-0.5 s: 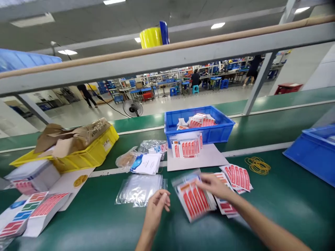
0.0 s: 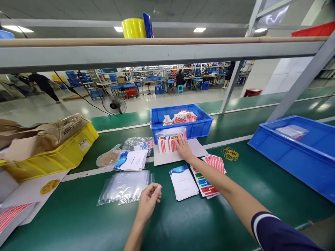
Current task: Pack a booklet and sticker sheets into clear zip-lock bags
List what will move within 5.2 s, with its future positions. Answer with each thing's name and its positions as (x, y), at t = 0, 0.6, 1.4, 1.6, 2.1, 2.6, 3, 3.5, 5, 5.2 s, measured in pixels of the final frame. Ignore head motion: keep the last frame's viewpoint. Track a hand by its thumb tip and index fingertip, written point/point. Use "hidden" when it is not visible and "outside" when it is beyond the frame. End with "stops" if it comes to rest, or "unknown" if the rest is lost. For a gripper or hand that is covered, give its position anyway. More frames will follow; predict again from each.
white and blue booklet: (183, 182) (183, 183) (170, 197) (177, 200) (183, 196) (186, 199) hidden hidden hidden hidden
multicolored sticker sheet: (204, 181) (204, 181) (204, 176) (186, 178) (172, 201) (175, 203) (176, 218) hidden hidden hidden
red sticker sheet: (215, 164) (215, 164) (215, 164) (215, 164) (215, 163) (216, 161) (181, 194) (180, 216) stops
clear zip-lock bag: (125, 187) (125, 187) (125, 187) (125, 187) (125, 187) (125, 187) (125, 187) (125, 187) (164, 189) (165, 187)
left hand: (161, 186)/(162, 190) (169, 188)/(172, 193) (166, 187)/(170, 187) (170, 188)/(177, 187) (173, 194)/(170, 189) (176, 196)/(174, 191) (177, 194)/(180, 193) (175, 225)/(177, 221) (174, 205)/(174, 209) (170, 203)/(169, 211)
right hand: (177, 148)/(174, 137) (188, 204)/(179, 194) (208, 190)/(200, 182) (195, 202)/(188, 188) (218, 177)/(215, 161) (226, 172)/(218, 161) (193, 215)/(183, 205) (179, 222)/(173, 202) (178, 202)/(176, 208) (177, 204)/(175, 210)

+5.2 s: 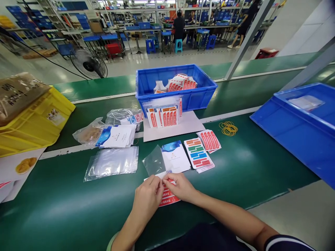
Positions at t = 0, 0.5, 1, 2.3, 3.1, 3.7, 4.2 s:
red sticker sheet: (168, 195) (168, 192) (161, 193) (168, 208) (166, 203) (148, 205) (160, 210)
clear zip-lock bag: (154, 163) (144, 181) (75, 203) (129, 209) (134, 192) (141, 209) (157, 211)
left hand: (158, 182)/(157, 188) (156, 187)/(156, 194) (63, 229)/(62, 233) (151, 199)/(153, 207) (154, 198)/(157, 202) (160, 203)/(160, 212) (162, 183)/(162, 185)
right hand: (165, 182)/(164, 188) (167, 180)/(165, 184) (172, 196)/(164, 184) (172, 197)/(168, 196) (168, 195)/(165, 194) (164, 191)/(160, 178) (172, 175)/(171, 183)

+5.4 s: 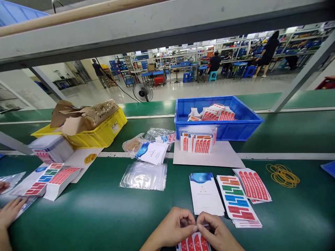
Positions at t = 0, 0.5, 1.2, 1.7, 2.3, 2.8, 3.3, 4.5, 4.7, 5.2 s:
red sticker sheet: (194, 243) (195, 242) (193, 236) (200, 143) stops
clear zip-lock bag: (193, 238) (195, 238) (193, 240) (197, 141) stops
white and blue booklet: (206, 193) (206, 193) (206, 193) (206, 193) (188, 210) (183, 205) (188, 208) stops
multicolored sticker sheet: (236, 199) (236, 199) (236, 199) (236, 199) (236, 199) (236, 196) (226, 190) (225, 193) stops
left hand: (199, 228)/(196, 232) (196, 223)/(192, 227) (186, 212)/(185, 218) (173, 191)/(175, 191) (187, 200)/(189, 196) (173, 192)/(184, 192) (179, 195)/(190, 196) stops
right hand: (197, 223)/(200, 232) (201, 218)/(204, 224) (201, 234)/(194, 234) (203, 166)/(210, 143) (201, 246)/(192, 219) (238, 219)/(230, 196) (230, 205)/(223, 196) (233, 213)/(229, 205) (231, 217)/(226, 202) (224, 195)/(221, 187)

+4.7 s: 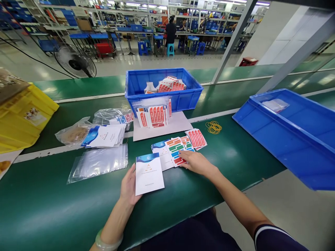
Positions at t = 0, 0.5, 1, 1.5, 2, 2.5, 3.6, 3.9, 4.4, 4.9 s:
white and blue booklet: (149, 173) (149, 173) (146, 172) (144, 186) (144, 185) (147, 183) (152, 178) (152, 190) hidden hidden
multicolored sticker sheet: (177, 151) (178, 152) (179, 154) (153, 177) (151, 178) (157, 177) (161, 229) (134, 215) hidden hidden
red sticker sheet: hidden hidden hidden hidden (195, 138) (172, 156) (156, 201) (142, 210) (152, 202) (141, 195)
red sticker sheet: (196, 138) (196, 138) (196, 138) (196, 138) (196, 138) (171, 156) (165, 199) (195, 136) stops
left hand: (138, 166)/(149, 162) (138, 166)/(149, 162) (135, 165)/(145, 159) (147, 173)/(149, 166) (149, 175)/(148, 166) (147, 169)/(153, 165) (158, 205)/(157, 193) (146, 210)/(142, 203) (149, 200)/(150, 199) (113, 171)/(107, 167)
right hand: (181, 165)/(178, 157) (176, 152)/(175, 148) (177, 143)/(175, 142) (161, 152)/(157, 144) (199, 147)/(194, 139) (180, 167)/(174, 162) (175, 180)/(174, 178) (201, 127)/(198, 128) (161, 205)/(154, 176) (153, 195)/(147, 194)

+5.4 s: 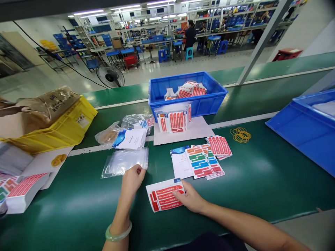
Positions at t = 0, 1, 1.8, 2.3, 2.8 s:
red sticker sheet: (168, 196) (174, 195) (174, 199) (177, 192) (190, 196)
clear zip-lock bag: (125, 161) (162, 168) (168, 173) (163, 189) (95, 215)
left hand: (143, 169)/(143, 173) (171, 186)/(171, 192) (165, 182)/(165, 189) (163, 192)/(163, 200) (132, 211)/(131, 218)
right hand: (174, 192)/(169, 182) (175, 185)/(174, 191) (177, 190)/(176, 196) (180, 187)/(179, 192) (195, 200)/(188, 194)

